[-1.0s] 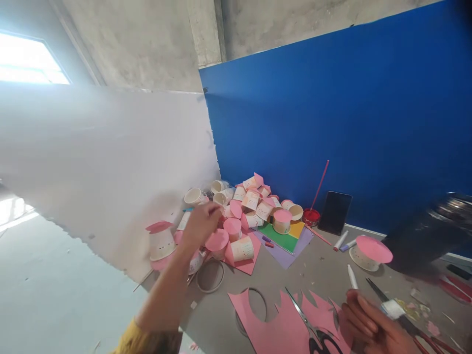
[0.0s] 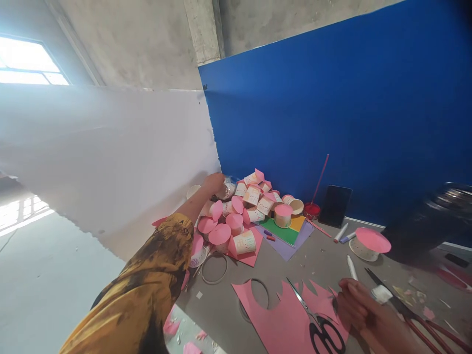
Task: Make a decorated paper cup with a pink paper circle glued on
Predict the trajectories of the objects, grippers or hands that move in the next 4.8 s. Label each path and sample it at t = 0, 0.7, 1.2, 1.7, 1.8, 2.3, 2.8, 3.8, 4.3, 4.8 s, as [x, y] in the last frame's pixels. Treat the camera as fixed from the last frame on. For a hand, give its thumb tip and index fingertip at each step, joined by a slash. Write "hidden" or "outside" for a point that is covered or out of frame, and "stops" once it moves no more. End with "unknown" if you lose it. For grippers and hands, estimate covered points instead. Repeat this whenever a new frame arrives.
white paper cup: [242, 202] [304, 237] [337, 276] [341, 302] [342, 296] [325, 271] [319, 265] [311, 256] [314, 263] [314, 259]
small white glue bottle: [381, 294] [388, 294] [386, 293] [369, 299] [376, 272] [410, 271] [404, 266] hidden hidden [404, 251]
right hand: [348, 279]/[343, 288] [352, 281]/[340, 284] [350, 280]/[337, 271] [342, 293]/[335, 272] [358, 275]/[349, 261] [389, 264]/[391, 268] [387, 271]/[398, 270] [377, 263]/[368, 259] [350, 248]/[354, 240] [398, 253]/[399, 251]

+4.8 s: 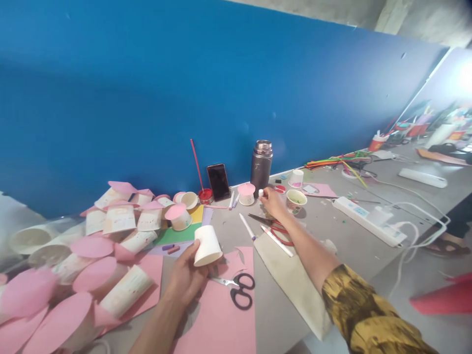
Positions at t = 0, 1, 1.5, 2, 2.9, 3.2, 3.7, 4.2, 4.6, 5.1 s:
white paper cup: [207, 246] [203, 246] [199, 247] [199, 250] [202, 252] stops
small white glue bottle: [261, 195] [256, 204] stops
white marker with peach tip: [277, 241] [272, 239] [230, 217] [227, 236] [225, 258] [223, 260] [224, 259] [223, 259] [222, 261] [224, 253]
left hand: [201, 241]/[207, 234] [196, 240]/[203, 234] [190, 241]/[201, 235] [187, 239]/[203, 235] [196, 239]/[203, 241] [196, 240]/[204, 243] [197, 241]/[204, 244] stops
right hand: [261, 197]/[261, 196] [282, 250]/[279, 243] [232, 224]/[226, 215] [228, 230]/[228, 231] [224, 257]/[224, 257] [223, 259]/[223, 259] [223, 259]/[224, 259] [222, 260]/[223, 260] [221, 260]/[222, 262] [222, 255]/[223, 255]

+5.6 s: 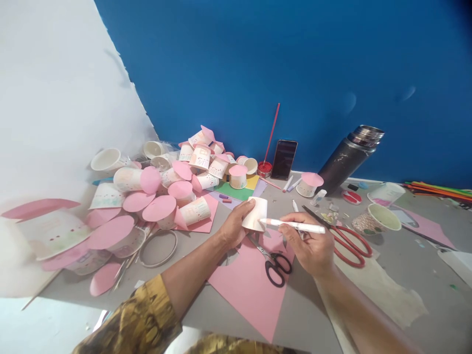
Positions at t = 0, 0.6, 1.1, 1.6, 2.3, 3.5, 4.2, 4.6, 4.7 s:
right hand: [281, 223]/[280, 224] [280, 223]/[280, 223] [282, 221]/[281, 220] [282, 222]/[282, 222] [282, 221]/[282, 221] [289, 219]/[288, 222] [288, 226]/[287, 231] stops

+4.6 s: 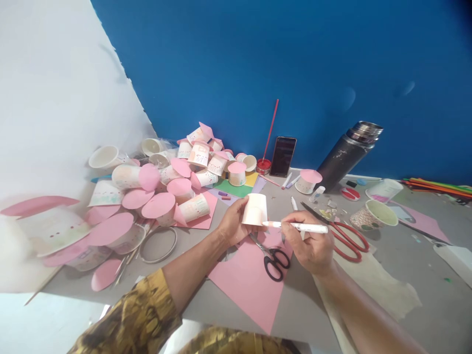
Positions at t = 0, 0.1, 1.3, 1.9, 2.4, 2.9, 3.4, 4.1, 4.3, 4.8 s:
white marker with peach tip: [295, 226] [295, 227] [302, 220] [296, 224] [296, 223] [296, 223] [292, 228] [301, 219] [306, 215] [300, 218]
left hand: [249, 197]/[261, 201] [249, 197]/[261, 201] [252, 198]/[261, 202] [261, 203]/[262, 208] [260, 203]/[261, 207] [261, 203]/[263, 206] [260, 201]/[260, 206] [256, 200]/[261, 204] stops
right hand: [285, 222]/[283, 226] [285, 222]/[283, 227] [291, 216]/[290, 220] [282, 219]/[281, 223] [284, 218]/[284, 223] [284, 220]/[283, 223] [282, 224]/[280, 229] [291, 215]/[290, 220] [297, 210]/[296, 215] [293, 214]/[291, 219]

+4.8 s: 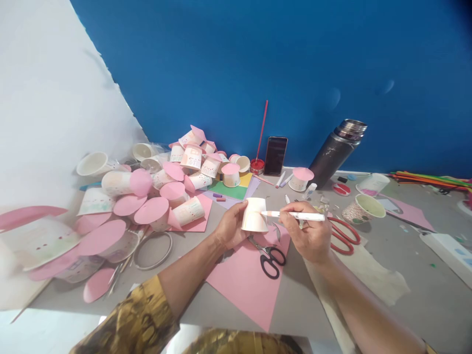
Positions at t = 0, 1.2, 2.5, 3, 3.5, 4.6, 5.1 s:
white marker with peach tip: [292, 215] [293, 218] [287, 222] [290, 221] [293, 219] [291, 220] [285, 228]
right hand: [284, 211]/[283, 217] [284, 215]/[284, 222] [277, 219]/[277, 224] [280, 218]/[279, 224] [283, 216]/[281, 223] [280, 220]/[280, 223] [276, 223]/[275, 228]

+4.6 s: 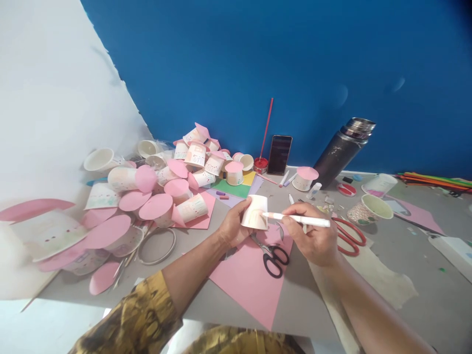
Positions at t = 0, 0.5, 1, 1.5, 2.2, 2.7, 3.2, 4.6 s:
white marker with peach tip: [296, 218] [290, 226] [293, 219] [292, 220] [295, 222] [296, 218] [300, 216] [290, 227]

